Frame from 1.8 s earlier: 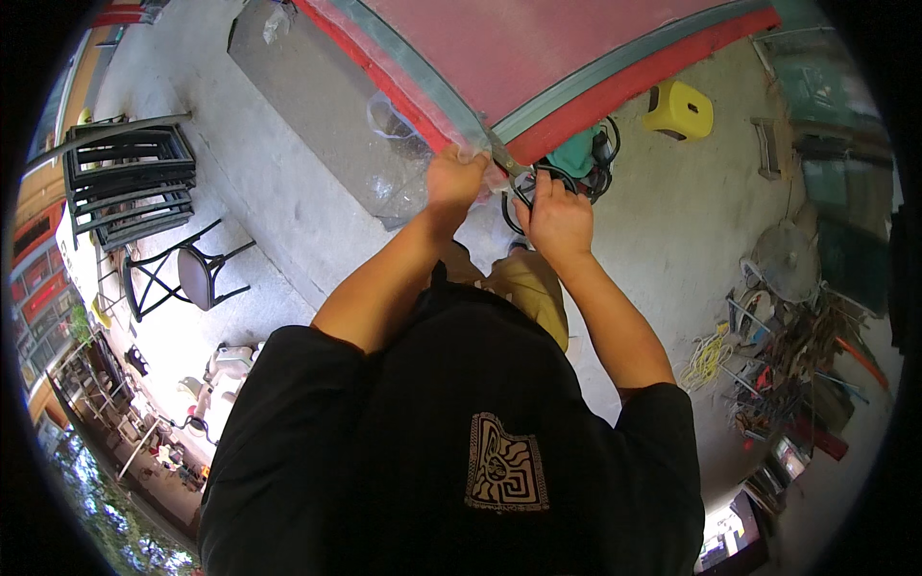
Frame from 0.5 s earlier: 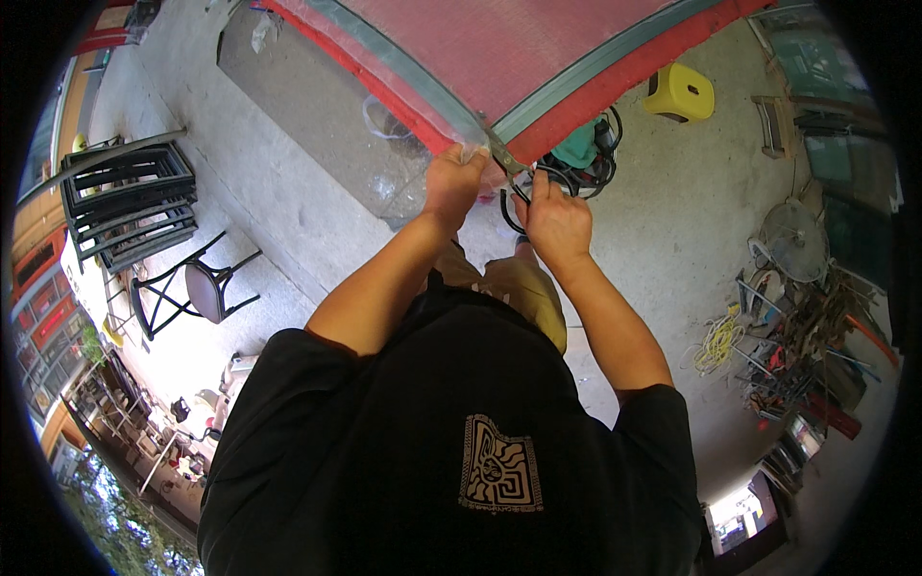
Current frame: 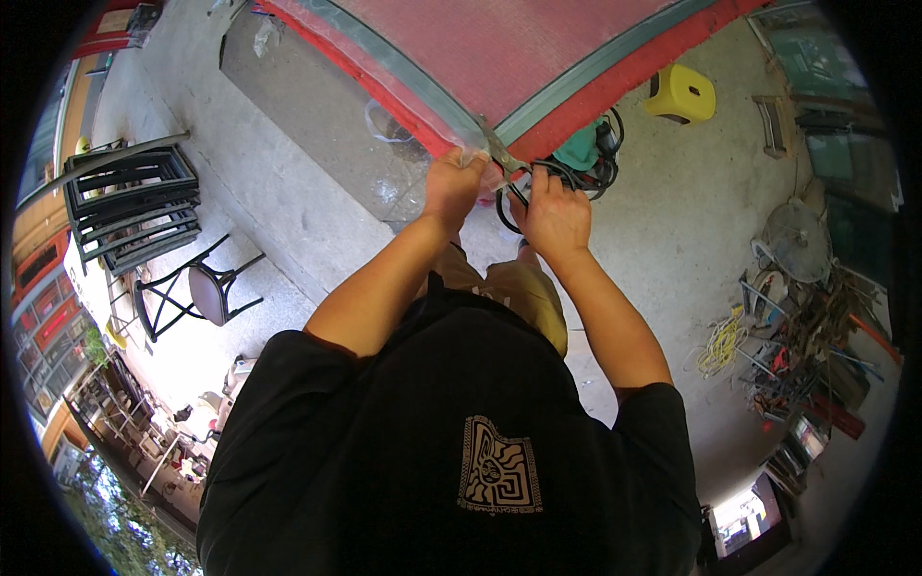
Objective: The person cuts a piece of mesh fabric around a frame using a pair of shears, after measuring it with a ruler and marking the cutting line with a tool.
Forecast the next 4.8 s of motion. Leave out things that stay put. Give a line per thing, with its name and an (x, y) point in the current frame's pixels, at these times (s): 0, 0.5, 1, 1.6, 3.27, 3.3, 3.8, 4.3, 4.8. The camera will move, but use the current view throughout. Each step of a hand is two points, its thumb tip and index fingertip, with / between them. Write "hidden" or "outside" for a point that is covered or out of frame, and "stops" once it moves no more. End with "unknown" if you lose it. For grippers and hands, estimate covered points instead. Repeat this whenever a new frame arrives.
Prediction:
large black-handled shears: (513, 168) (514, 169) (505, 160) (501, 141) (436, 82) (433, 79) (396, 42) (359, 15) outside
long translucent mesh strip: (411, 94) (412, 93) (412, 92) (408, 102) (406, 97) (404, 95) (407, 102) (391, 93) (387, 92)
left hand: (483, 155)/(485, 158) (484, 155)/(487, 159) (481, 162)/(486, 175) (456, 171)/(462, 173) (467, 199)/(461, 192) (467, 201)/(461, 193) (465, 227)/(466, 217) (462, 234)/(463, 234) (453, 253)/(456, 247)
right hand: (514, 198)/(542, 169) (518, 198)/(542, 174) (506, 178)/(531, 154) (504, 165)/(529, 144) (443, 104)/(463, 76) (440, 100)/(460, 73) (402, 62)/(419, 34) (365, 31)/(382, 8) (340, 11)/outside

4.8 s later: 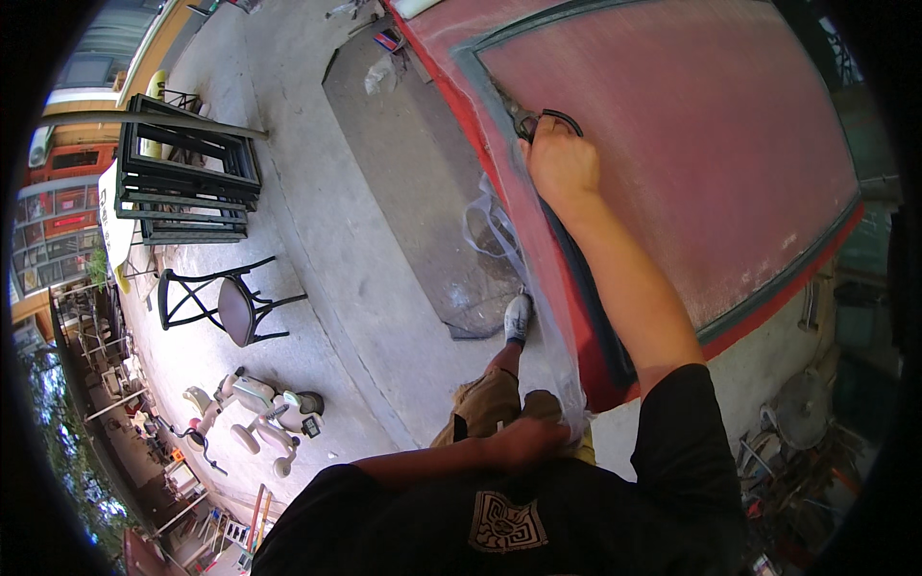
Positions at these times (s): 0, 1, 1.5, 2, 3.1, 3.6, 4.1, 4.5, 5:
large black-handled shears: (524, 124) (504, 88) (499, 80) (526, 130) (618, 431) (445, 308) (402, 263) (415, 160) (391, 130)
long translucent mesh strip: (536, 259) (530, 251) (529, 251) (530, 255) hidden (487, 154) stops
left hand: (557, 450)/(559, 442) (559, 441)/(561, 446) (555, 450)/(558, 450) (528, 418)/(538, 404) unknown
right hand: (525, 144)/(550, 130) (504, 107)/(529, 98) (497, 98)/(524, 90) (531, 154)/(558, 137) (625, 425)/(629, 413) (433, 317)/(445, 303) (388, 271)/(402, 265) (395, 169)/(415, 183) (373, 119)/(371, 145)

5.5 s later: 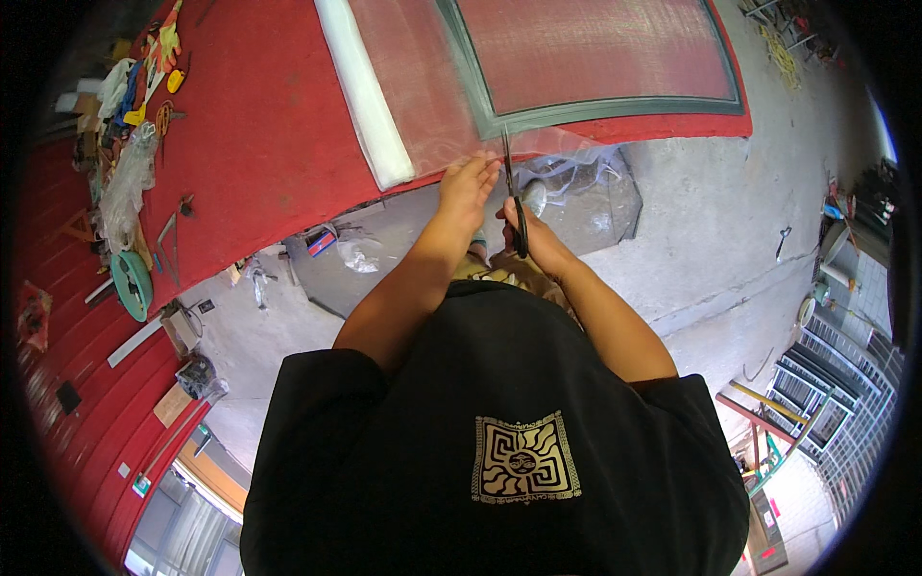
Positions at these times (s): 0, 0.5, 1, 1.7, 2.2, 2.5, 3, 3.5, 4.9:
large black-handled shears: (514, 202) (511, 195) (509, 181) (508, 165) (558, 195) (559, 201) (559, 207) (562, 226) (700, 292)
white roll of mesh: (357, 79) (357, 79) (357, 79) (357, 79) (336, 14) (350, 8) (329, 14) (260, 25) (271, 139)
long translucent mesh strip: (565, 145) (565, 145) (565, 145) (565, 145) (565, 145) (565, 145) (565, 145) (565, 145) (675, 237)
left hand: (480, 153)/(482, 153) (481, 148)/(481, 151) (479, 151)/(477, 154) (473, 157)/(472, 159) (420, 139)/(354, 114) (401, 133)/(362, 121) (389, 139)/(352, 133) (267, 159)/(242, 147) (653, 298)/(650, 289)
right hand: (507, 203)/(501, 222) (499, 195)/(504, 221) (496, 176)/(504, 202) (495, 170)/(502, 186) (553, 203)/(557, 222) (555, 211)/(558, 229) (553, 221)/(556, 234) (554, 242)/(560, 252) (689, 289)/(681, 295)

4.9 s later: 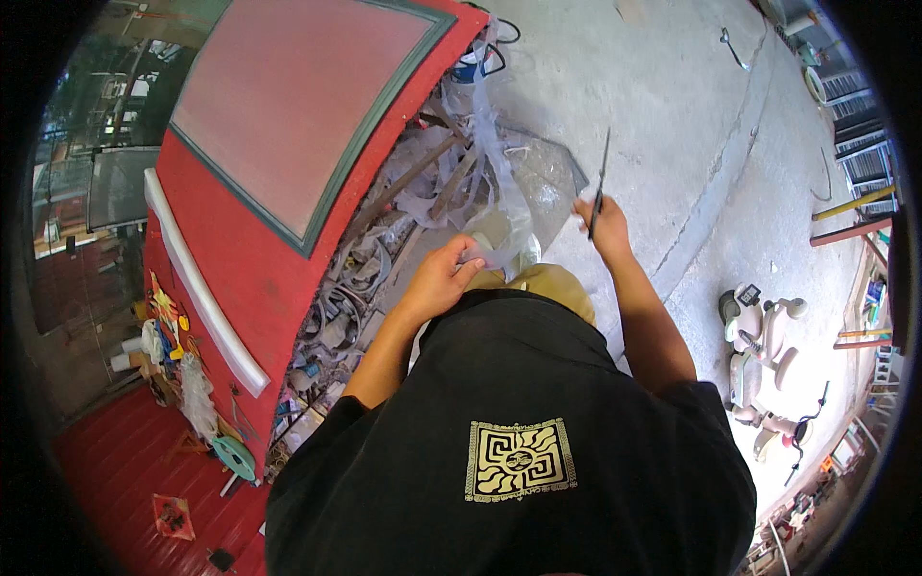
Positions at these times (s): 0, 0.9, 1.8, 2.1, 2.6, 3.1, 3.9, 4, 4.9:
large black-handled shears: (599, 192) (508, 37) (544, 280) (586, 248) (698, 56) hidden hidden hidden outside
long translucent mesh strip: (500, 180) (490, 149) (513, 232) (529, 217) (706, 97) outside hidden hidden outside
left hand: (478, 263)/(473, 256) (496, 278)/(504, 277) (554, 254)/(580, 257) (562, 216)/(565, 212) (730, 151)/(733, 138) (656, 6)/outside outside outside outside
right hand: (577, 202)/(587, 211) (497, 50)/(504, 55) (569, 310)/(569, 300) (606, 272)/(605, 262) (705, 88)/(695, 94) outside unknown

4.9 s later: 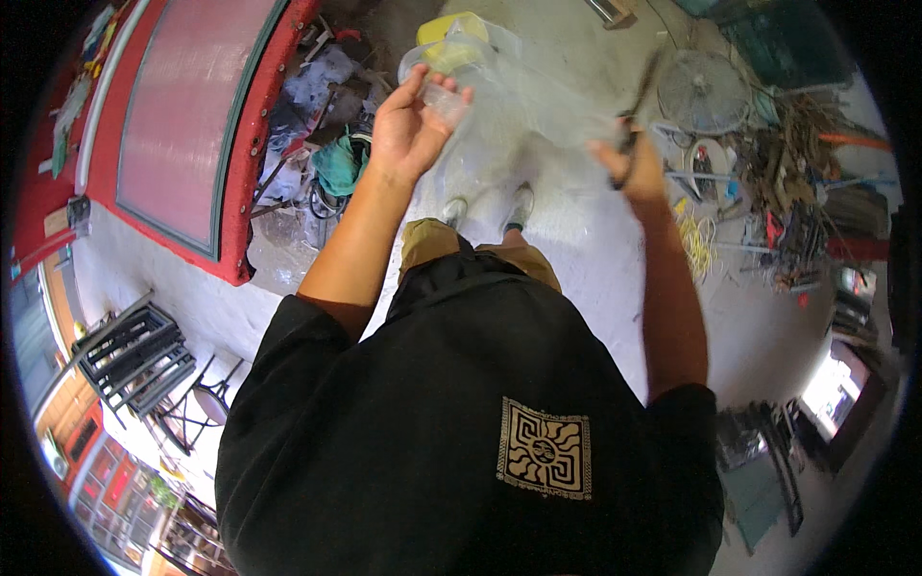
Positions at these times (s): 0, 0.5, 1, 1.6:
large black-handled shears: (630, 127) (538, 28) outside hidden
long translucent mesh strip: (507, 89) (473, 45) outside outside
left hand: (416, 74)/(423, 68) (560, 62)/(548, 53) (479, 61)/(494, 75) outside
right hand: (592, 144)/(615, 124) (528, 87)/(511, 69) outside unknown

